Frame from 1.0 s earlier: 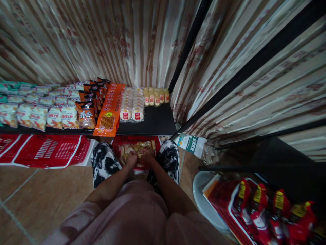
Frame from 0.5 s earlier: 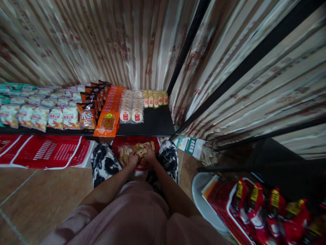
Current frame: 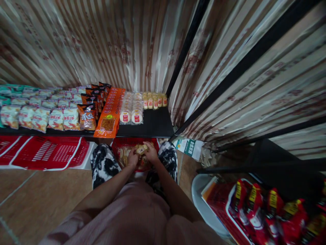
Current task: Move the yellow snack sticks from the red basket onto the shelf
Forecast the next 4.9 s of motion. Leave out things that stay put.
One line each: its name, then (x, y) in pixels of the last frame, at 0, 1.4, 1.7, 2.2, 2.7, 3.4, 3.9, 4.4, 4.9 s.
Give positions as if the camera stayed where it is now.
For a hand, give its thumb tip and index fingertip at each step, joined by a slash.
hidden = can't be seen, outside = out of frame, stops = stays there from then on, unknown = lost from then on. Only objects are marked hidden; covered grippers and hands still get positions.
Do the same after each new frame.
yellow snack stick packet: (142, 149) (144, 146) (146, 146) (147, 146) (148, 145) (149, 143) (148, 143) (150, 143) (152, 144)
left hand: (138, 155)/(139, 150) (140, 144)/(143, 139) (141, 143)/(145, 139) (143, 142)/(147, 139) (146, 139)/(148, 137) (150, 135)/(147, 139) (150, 135)/(147, 141) (149, 138)/(147, 140) (150, 143)/(150, 142)
right hand: (146, 152)/(143, 143) (149, 148)/(150, 146) (150, 149)/(152, 147) (152, 149)/(151, 147) (154, 147)/(152, 145) (152, 146)/(151, 145) (154, 146)/(152, 146) (157, 144)/(155, 145) (159, 140)/(159, 140)

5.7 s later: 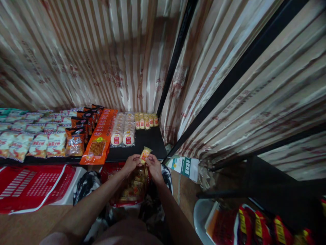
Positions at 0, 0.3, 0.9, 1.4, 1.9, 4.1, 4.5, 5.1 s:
yellow snack stick packet: (145, 154) (147, 151) (150, 144) (152, 138) (154, 132) (153, 124) stops
left hand: (144, 160)/(143, 158) (146, 156)/(143, 154) (147, 150)/(149, 148) (150, 144)/(151, 141) (152, 137)/(154, 135) (148, 129)/(149, 127) unknown
right hand: (145, 158)/(147, 156) (148, 155)/(148, 152) (152, 147)/(152, 143) (154, 141)/(155, 138) unknown

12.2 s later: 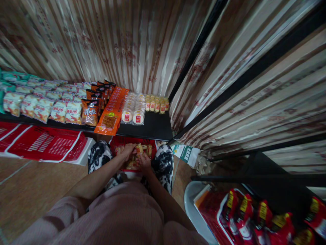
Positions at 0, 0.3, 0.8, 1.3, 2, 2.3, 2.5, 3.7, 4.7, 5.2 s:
yellow snack stick packet: (140, 150) (141, 150) (143, 152) (143, 152) (148, 147) (149, 147) (150, 144) (158, 129) (164, 119) (167, 118)
left hand: (137, 145)/(136, 147) (140, 144)/(138, 148) (142, 144)/(138, 148) (143, 146)/(143, 146) (146, 149)/(145, 147) (147, 151)/(146, 149) (149, 149)/(147, 147) (154, 133)/(153, 132) (156, 124)/(160, 122) (157, 119)/(162, 119)

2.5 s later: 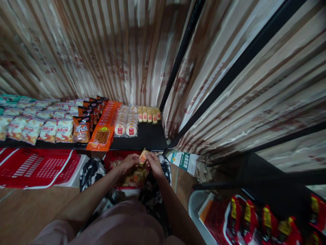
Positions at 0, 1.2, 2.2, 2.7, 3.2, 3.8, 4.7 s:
yellow snack stick packet: (144, 157) (151, 139) (157, 129) (159, 128) (159, 127) (161, 119) (160, 116)
left hand: (143, 162)/(142, 160) (148, 144)/(146, 143) (149, 135)/(153, 132) (150, 130)/(155, 129) (155, 126)/(159, 121) stops
right hand: (146, 153)/(146, 157) (151, 142)/(151, 140) (155, 134)/(158, 129) (158, 131)/(161, 128) (158, 130)/(161, 128) (160, 123)/(164, 120) (159, 120)/(161, 118)

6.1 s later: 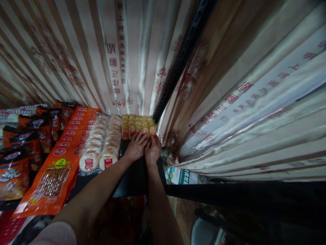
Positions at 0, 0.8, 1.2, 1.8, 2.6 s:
left hand: (146, 146)/(150, 139) (146, 146)/(149, 139) (146, 146)/(150, 139) (149, 151)/(152, 142) (128, 197)/(130, 182)
right hand: (151, 142)/(151, 135) (151, 142)/(150, 134) (150, 141)/(150, 134) (152, 146)/(150, 137) (130, 191)/(124, 179)

